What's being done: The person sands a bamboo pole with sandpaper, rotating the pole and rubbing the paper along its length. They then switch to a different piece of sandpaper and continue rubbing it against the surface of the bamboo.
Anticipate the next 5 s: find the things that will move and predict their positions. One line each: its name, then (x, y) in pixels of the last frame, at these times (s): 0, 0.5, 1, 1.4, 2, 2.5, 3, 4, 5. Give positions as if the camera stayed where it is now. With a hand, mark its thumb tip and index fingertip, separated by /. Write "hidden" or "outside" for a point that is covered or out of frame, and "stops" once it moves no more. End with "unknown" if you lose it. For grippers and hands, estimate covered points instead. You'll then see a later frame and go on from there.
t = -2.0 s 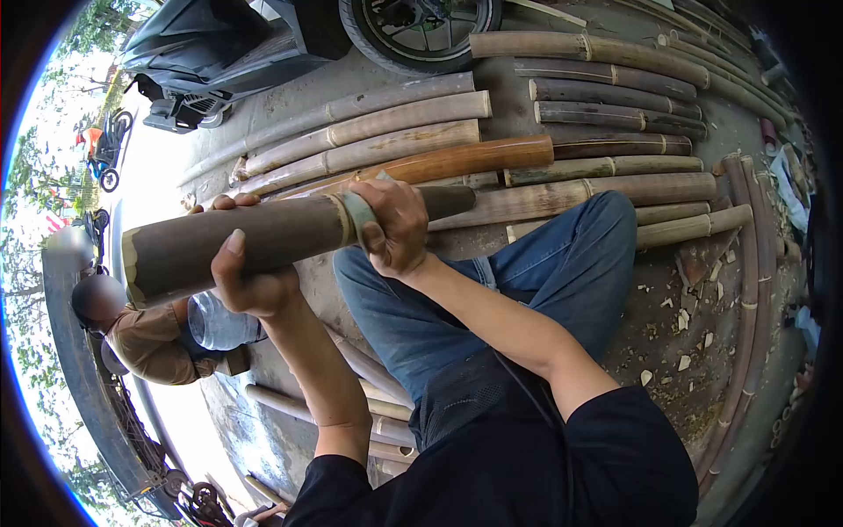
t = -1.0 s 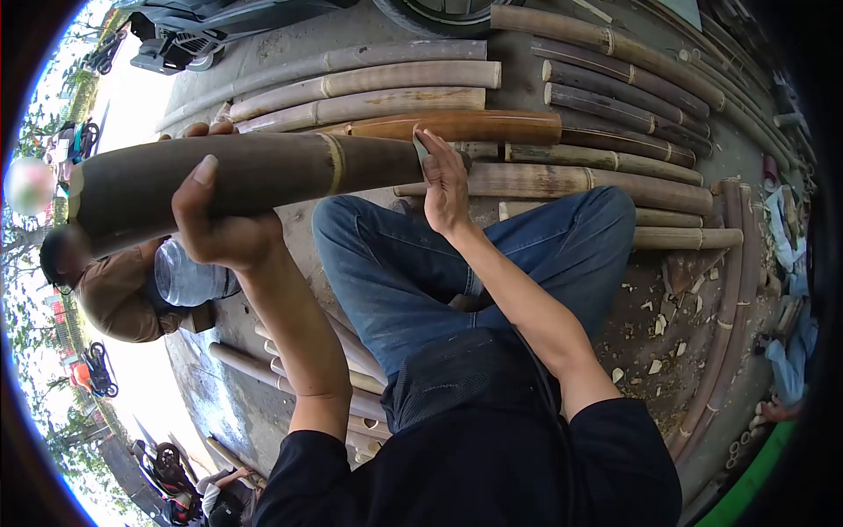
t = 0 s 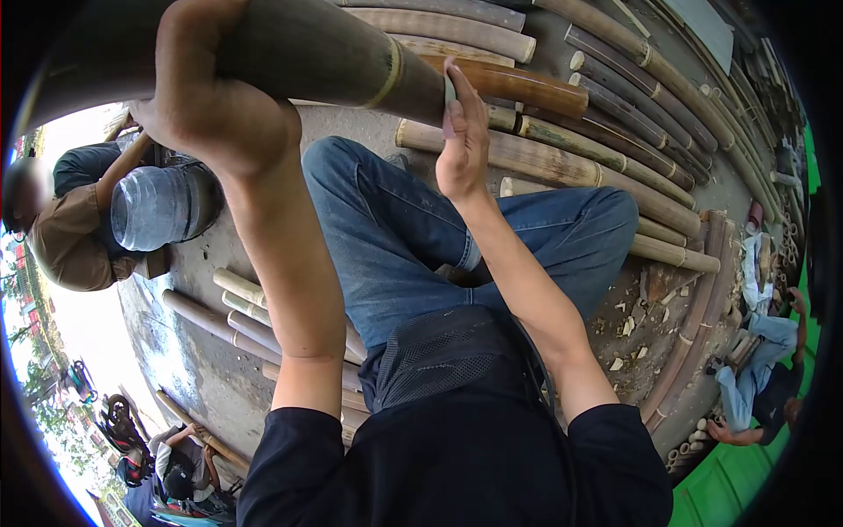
dark bamboo pole: (303, 50) (326, 54) (341, 116) (380, 75) (354, 52) (358, 60) (350, 55) (490, 82) (366, 88)
green sandpaper piece: (448, 95) (436, 87) (425, 124) (462, 108) (431, 99) (452, 115) (477, 123) (483, 144) (489, 128)
left hand: (190, 11)/outside (201, 12)/outside (220, 81)/(177, 2) outside outside outside outside unknown
right hand: (452, 107)/(454, 70) (442, 104)/(434, 53) (452, 152)/(417, 81) (482, 134)/(457, 56) (426, 147)/(447, 57) (450, 148)/(459, 75) (471, 149)/(475, 91) (477, 177)/(478, 101) (495, 186)/(486, 86)

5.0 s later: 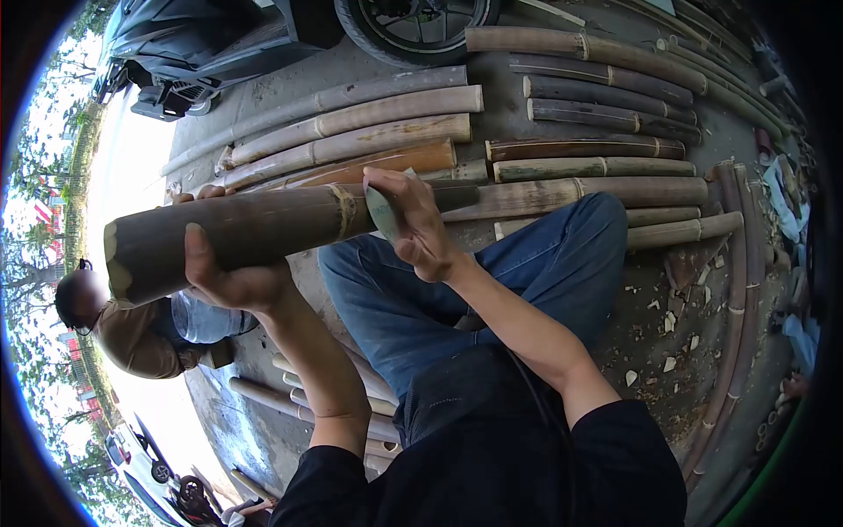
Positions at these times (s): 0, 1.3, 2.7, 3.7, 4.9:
dark bamboo pole: (287, 221) (289, 199) (292, 213) (289, 210) (295, 197)
green sandpaper piece: (382, 211) (354, 190) (392, 205) (410, 199) (347, 200)
left hand: (182, 239)/(181, 191) (200, 175)/(193, 174) (225, 170)/(211, 174) (221, 178)/(204, 171) (266, 193)/(216, 149)
right hand: (392, 250)/(378, 179) (364, 196)/(355, 157) (401, 213)/(391, 173) (418, 201)/(408, 173) (368, 207)/(352, 163)

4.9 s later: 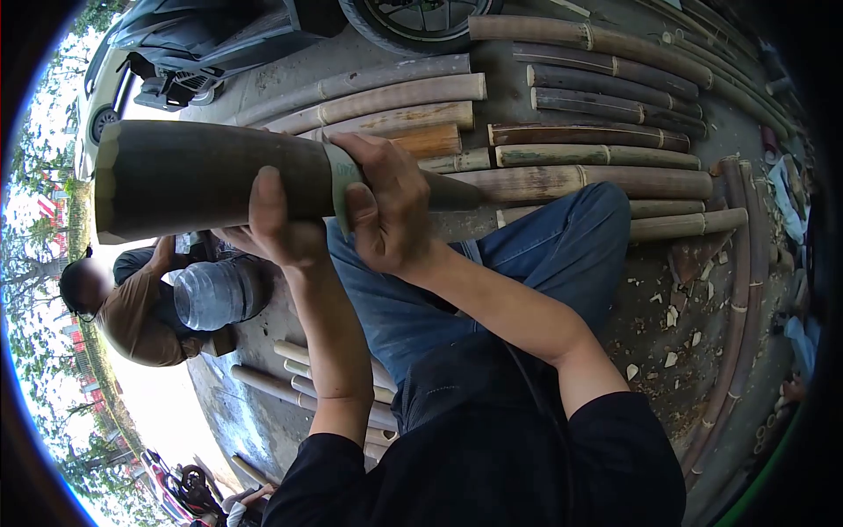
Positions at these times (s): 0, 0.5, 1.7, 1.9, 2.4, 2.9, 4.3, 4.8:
green sandpaper piece: (342, 179) (329, 186) (408, 201) (357, 190) (333, 177) (323, 180) (382, 176) (373, 180)
left hand: (261, 171)/(214, 131) (244, 161)/(231, 140) (230, 142)/(222, 145) (252, 123)/(230, 133) (241, 110)/(225, 123) (239, 121)/(222, 133) (211, 175)/(175, 140) (220, 177)/(183, 142)
right hand: (362, 186)/(348, 143) (351, 190)/(332, 153) (398, 219)/(409, 166) (351, 222)/(367, 159) (334, 208)/(348, 141) (322, 209)/(333, 143) (359, 223)/(369, 149) (357, 209)/(356, 143)

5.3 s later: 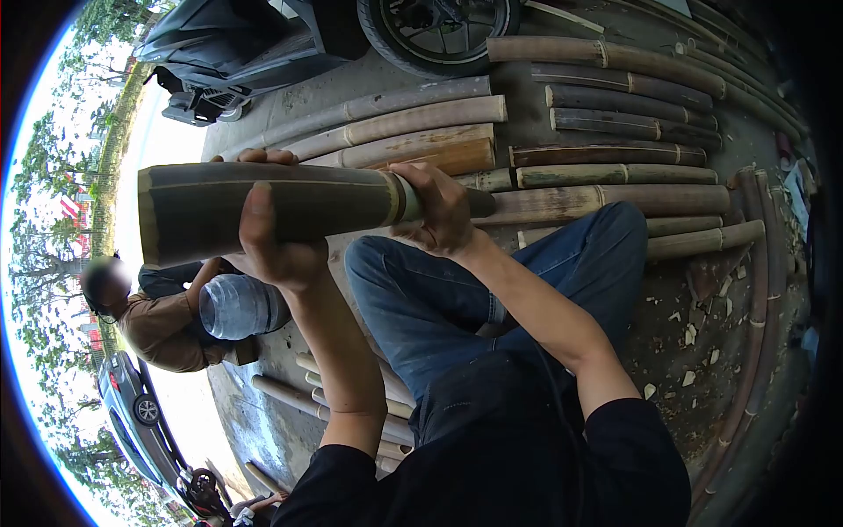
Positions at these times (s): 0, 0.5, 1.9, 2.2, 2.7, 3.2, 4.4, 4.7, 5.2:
dark bamboo pole: (319, 202) (323, 201) (328, 225) (327, 230) (323, 232) (310, 246) (329, 201) (332, 207) (325, 220)
green sandpaper piece: (410, 199) (401, 200) (420, 204) (424, 211) (413, 216) (398, 225) (404, 209) (408, 212) (413, 220)
left hand: (252, 193)/(223, 151) (242, 198)/(219, 151) (258, 298)/(214, 181) (263, 307)/(224, 194) (246, 293)/(217, 194) (260, 316)/(234, 201) (296, 178)/(267, 133) (298, 197)/(270, 139) (282, 225)/(227, 161)
right hand: (387, 235)/(397, 167) (375, 238)/(393, 166) (420, 213)/(401, 192) (421, 225)/(404, 198) (407, 223)/(397, 209) (385, 281)/(369, 223) (417, 198)/(389, 185) (414, 188)/(389, 198) (416, 197)/(394, 210)

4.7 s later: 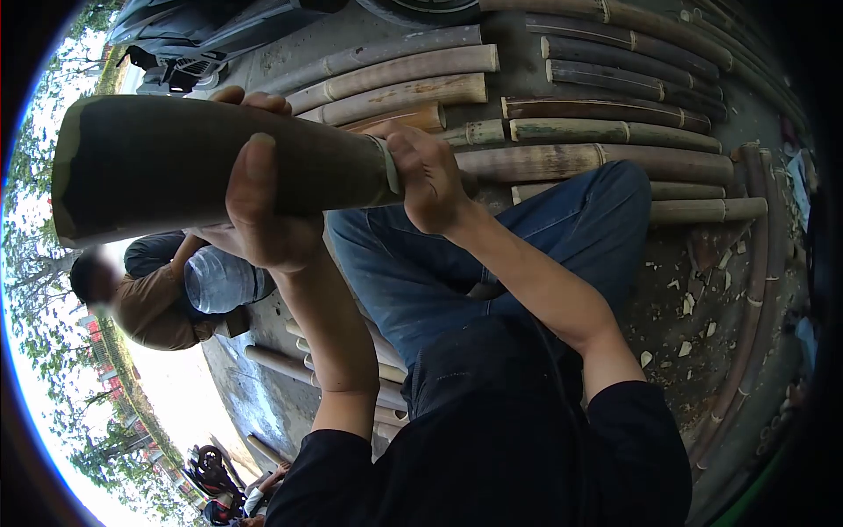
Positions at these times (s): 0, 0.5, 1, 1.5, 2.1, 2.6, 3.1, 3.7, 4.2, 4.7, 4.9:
dark bamboo pole: (292, 163) (285, 180) (281, 191) (289, 194) (286, 185) (296, 160) (289, 157) (298, 166) (292, 179) (296, 180) (297, 184)
green sandpaper piece: (389, 165) (396, 174) (414, 173) (385, 169) (382, 152) (375, 133) (427, 142) (421, 152) (405, 161) (444, 147) (424, 159)
left hand: (245, 154)/(220, 93) (231, 192)/(172, 126) (223, 205)/(166, 141) (240, 242)/(173, 128) (177, 281)/(111, 127) (222, 145)/(182, 128) (210, 155)/(163, 119) (177, 168)/(189, 149) (179, 188)/(188, 174) (175, 192)/(186, 175) (176, 198)/(188, 176)
right hand: (394, 136)/(366, 150) (398, 148)/(374, 164) (409, 149)/(392, 168) (367, 148)/(354, 172) (359, 135)/(352, 154) (353, 111)/(373, 148) (403, 133)/(399, 153) (429, 141)/(423, 145) (410, 152)/(404, 147) (452, 143)/(445, 137) (428, 153)/(426, 141)

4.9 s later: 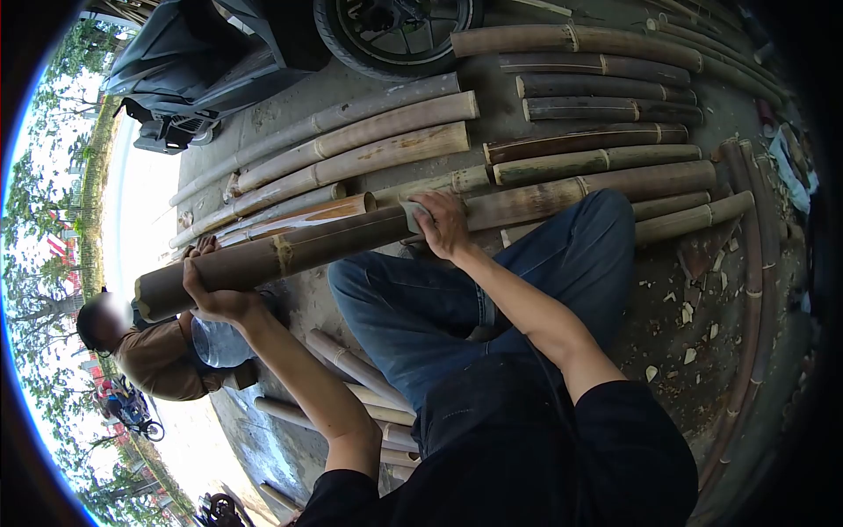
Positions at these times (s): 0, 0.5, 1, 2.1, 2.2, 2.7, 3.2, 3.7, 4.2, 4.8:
green sandpaper piece: (414, 216) (379, 230) (370, 226) (438, 200) (403, 210) (384, 215) (442, 208) (430, 223) (417, 218) (383, 227)
left hand: (186, 266)/(195, 244) (192, 270)/(198, 248) (185, 258)/(197, 238) (195, 257)/(198, 249) (191, 257)/(198, 248) (193, 264)/(198, 251) (202, 310)/(181, 264) (211, 252)/(209, 247) (216, 264)/(216, 234) (209, 242)/(217, 231)
right hand: (417, 211)/(414, 199) (383, 225)/(379, 208) (378, 217)/(377, 209) (436, 200)/(437, 181) (408, 203)/(407, 190) (388, 206)/(388, 200) (438, 199)/(437, 202) (419, 246)/(425, 203) (422, 219)/(410, 201) (390, 227)/(389, 202)

